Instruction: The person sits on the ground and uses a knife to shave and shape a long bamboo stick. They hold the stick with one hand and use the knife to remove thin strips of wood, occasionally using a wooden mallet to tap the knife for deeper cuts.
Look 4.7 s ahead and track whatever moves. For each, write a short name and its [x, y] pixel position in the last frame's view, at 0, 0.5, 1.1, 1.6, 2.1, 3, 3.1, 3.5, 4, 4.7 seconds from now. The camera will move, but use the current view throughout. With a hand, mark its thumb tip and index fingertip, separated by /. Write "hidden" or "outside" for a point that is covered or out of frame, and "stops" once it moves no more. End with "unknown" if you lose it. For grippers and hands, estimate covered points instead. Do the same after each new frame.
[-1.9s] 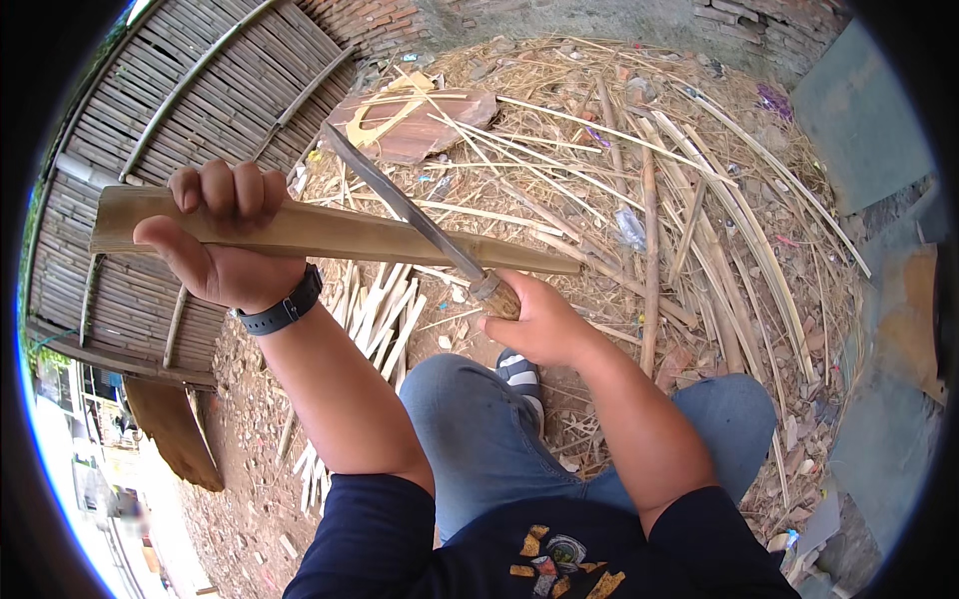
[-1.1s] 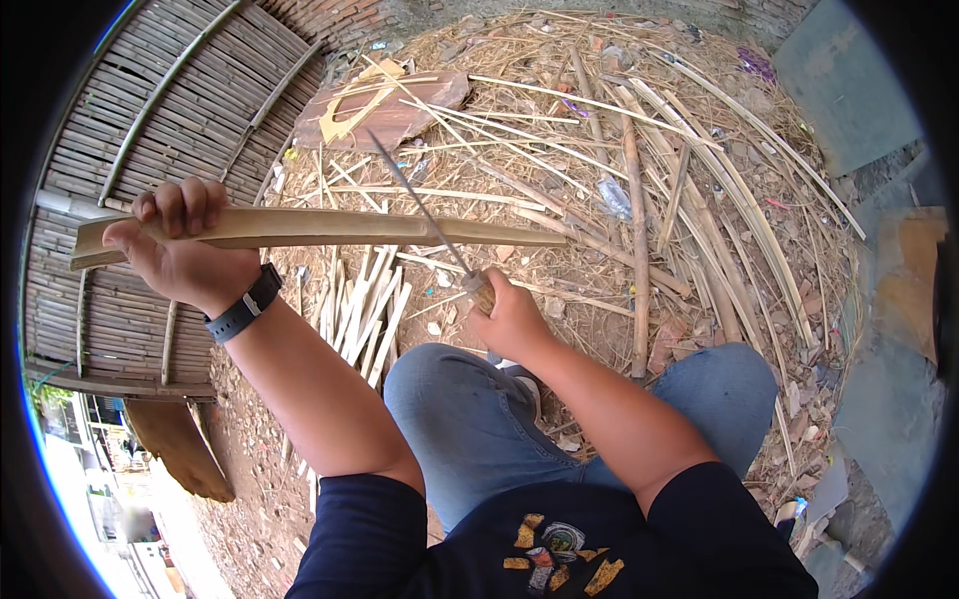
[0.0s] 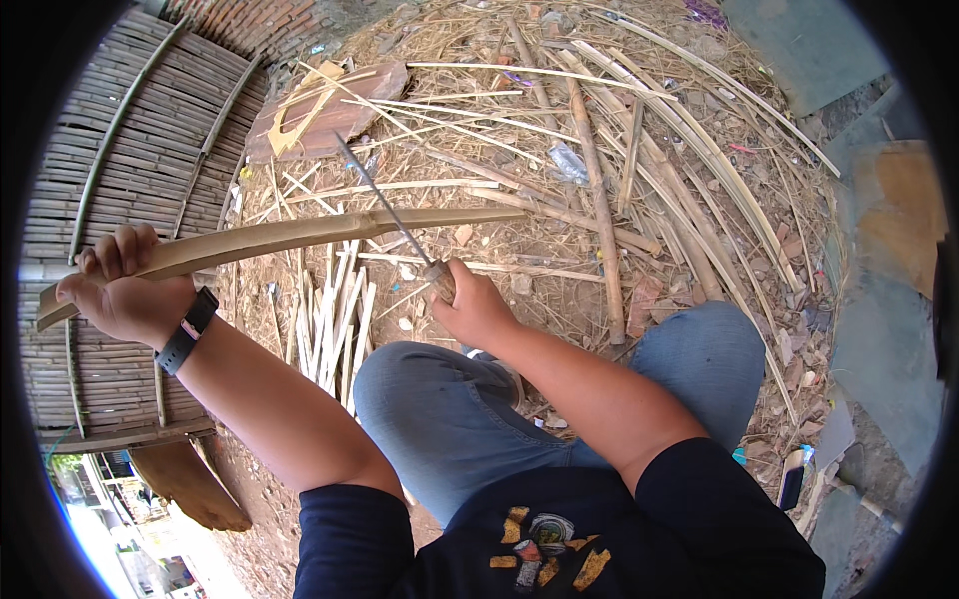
long wide bamboo slat: [315, 231] [307, 230] [308, 235] [309, 240] [308, 246] [308, 250] [309, 254] [316, 256] [312, 243] [271, 217]
machete with wooden handle: [402, 226] [380, 227] [442, 220] [434, 225] [422, 229] [403, 223] [406, 227] [461, 226] [438, 231] [434, 151]
left hand: [66, 285]/[99, 264] [66, 272]/[99, 264] [71, 288]/[106, 266] [74, 295]/[105, 279] [76, 318]/[106, 292] [73, 361]/[94, 309] [75, 372]/[95, 322] [80, 366]/[100, 321] [71, 319]/[101, 287] [49, 260]/[93, 212]
right hand: [437, 303]/[449, 277] [429, 302]/[436, 278] [458, 292]/[468, 273] [455, 296]/[465, 275] [456, 304]/[467, 282] [448, 294]/[457, 269] [458, 294]/[467, 271] [479, 296]/[493, 279] [465, 304]/[479, 283] [431, 244]/[444, 230]

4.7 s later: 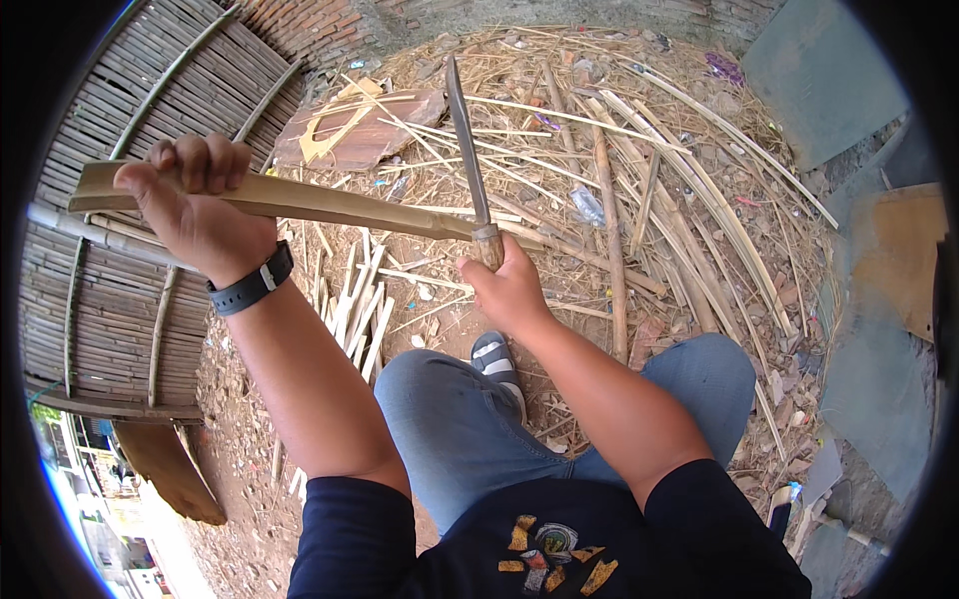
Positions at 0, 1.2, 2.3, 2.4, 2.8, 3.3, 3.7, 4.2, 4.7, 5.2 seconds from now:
long wide bamboo slat: [352, 208] [241, 207] [354, 190] [354, 190] [362, 191] [344, 201] [350, 204] [353, 202] [353, 200] [358, 237]
machete with wooden handle: [475, 181] [388, 118] [461, 240] [467, 240] [475, 247] [421, 248] [435, 246] [459, 237] [432, 240] [453, 239]
right hand: [464, 263]/[475, 252] [423, 233]/[446, 195] [475, 322]/[490, 302] [480, 318]/[494, 298] [483, 322]/[496, 302] [465, 328]/[475, 298] [472, 322]/[480, 291] [481, 316]/[489, 290] [474, 322]/[482, 296] [486, 315]/[496, 292]

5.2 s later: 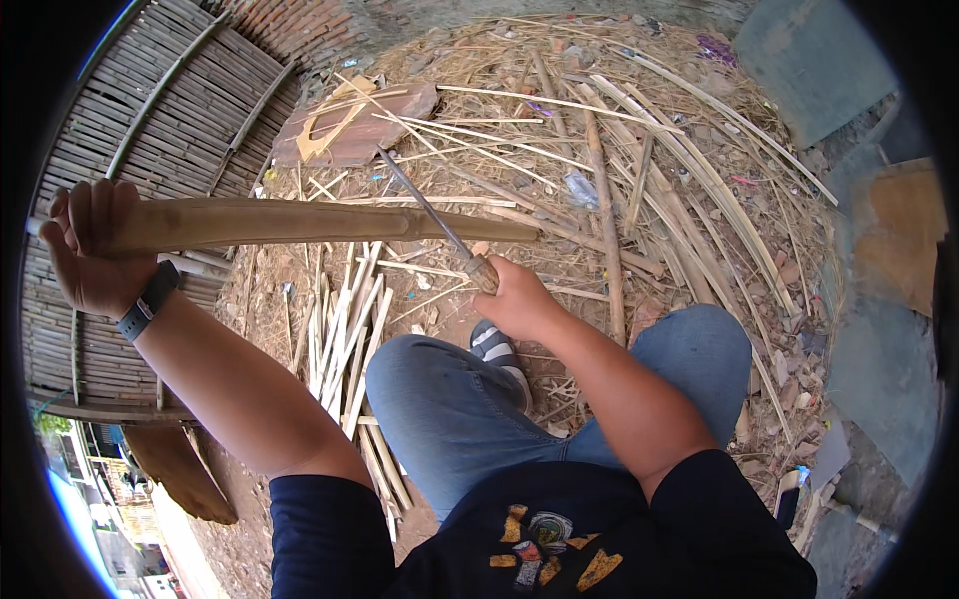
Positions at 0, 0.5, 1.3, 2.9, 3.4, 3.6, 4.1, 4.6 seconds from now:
long wide bamboo slat: [342, 222] [321, 242] [259, 234] [267, 217] [257, 206] [281, 204] [287, 210] [290, 210]
machete with wooden handle: [439, 223] [375, 247] [407, 211] [468, 172] [738, 26] hidden hidden hidden
left hand: [49, 234]/[64, 218] [48, 286]/[62, 263] unknown
right hand: [474, 296]/[484, 274] [447, 322]/[450, 282] [455, 302]/[447, 285] [499, 251]/[516, 227] [699, 201]/[808, 89] unknown

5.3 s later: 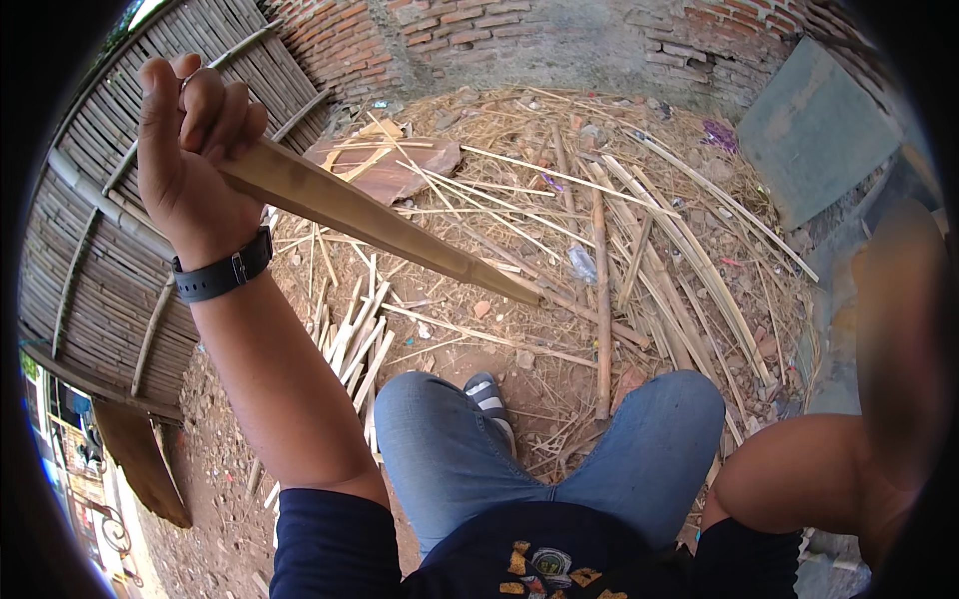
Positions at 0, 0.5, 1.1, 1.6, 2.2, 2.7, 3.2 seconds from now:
machete with wooden handle: hidden hidden hidden hidden hidden [878, 394] [563, 228]
left hand: [151, 77]/[201, 58] [146, 82]/[200, 62] [144, 86]/[199, 65] [147, 83]/[199, 64] [140, 87]/[197, 64] [135, 96]/[192, 72] [155, 85]/[195, 72]

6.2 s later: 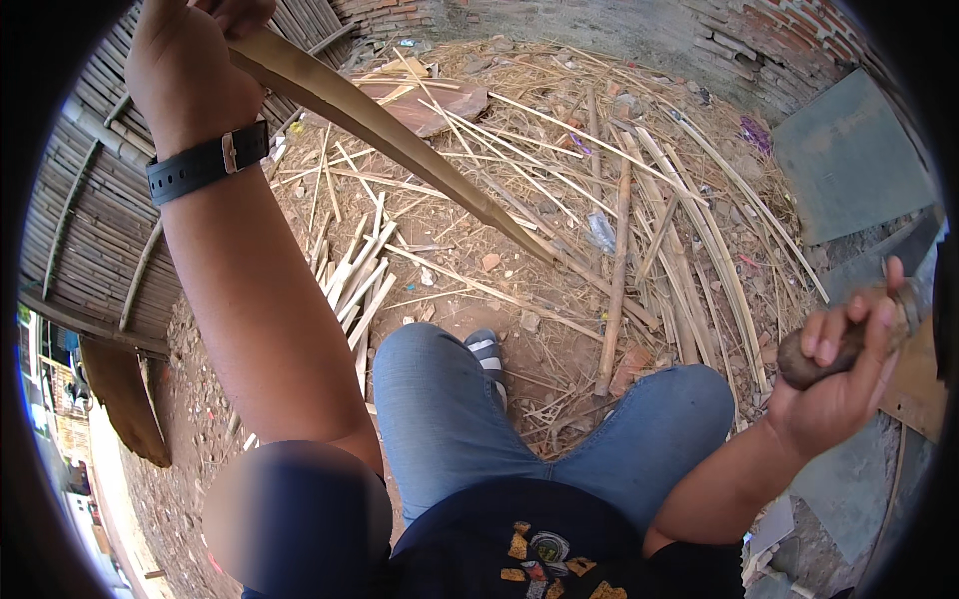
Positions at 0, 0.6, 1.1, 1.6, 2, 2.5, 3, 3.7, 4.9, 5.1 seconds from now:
long wide bamboo slat: [424, 162] [394, 190] [384, 199] [381, 218] [391, 216] [395, 229] [387, 267] [439, 181] [518, 43] [517, 52]
machete with wooden handle: [884, 314] [491, 234] [465, 240] [439, 243] [443, 234] [452, 247] [441, 270] [489, 217] [630, 8] outside
right hand: [884, 327]/[882, 283] [493, 309]/[510, 292] [487, 318]/[501, 295] [478, 323]/[490, 301] [483, 320]/[495, 294] [498, 324]/[509, 299] [489, 336]/[498, 311] [510, 296]/[522, 271] [609, 73]/[629, 76] [676, 17]/[696, 14]

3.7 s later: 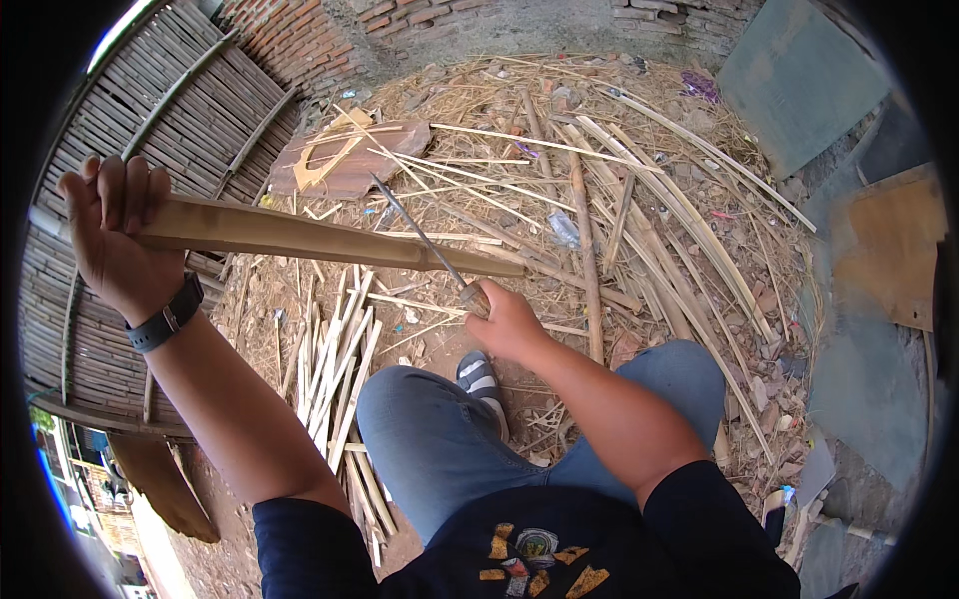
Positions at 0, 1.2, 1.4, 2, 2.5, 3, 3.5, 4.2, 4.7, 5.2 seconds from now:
long wide bamboo slat: [345, 244] [390, 96] [391, 105] [406, 134] [394, 150] [339, 206] [345, 179] [378, 123] [394, 148] [394, 148]
machete with wooden handle: [435, 250] [492, 16] outside outside outside outside [231, 11] [175, 83] [160, 112] [170, 86]
left hand: [67, 197]/[101, 172] [358, 20]/[350, 19] [366, 16]/[354, 20] [372, 31]/[356, 39] [353, 34]/[332, 40] [259, 10]/[330, 57] [246, 74]/[289, 98] [158, 143]/[205, 145] [158, 146]/[199, 134] [167, 122]/[199, 111]
right hand: [469, 318]/[479, 291] [487, 88]/[513, 81] [506, 13]/outside outside outside [296, 81]/outside [334, 111]/[443, 8] [349, 136]/[376, 104] [608, 176]/[634, 165] [593, 330]/[622, 318]

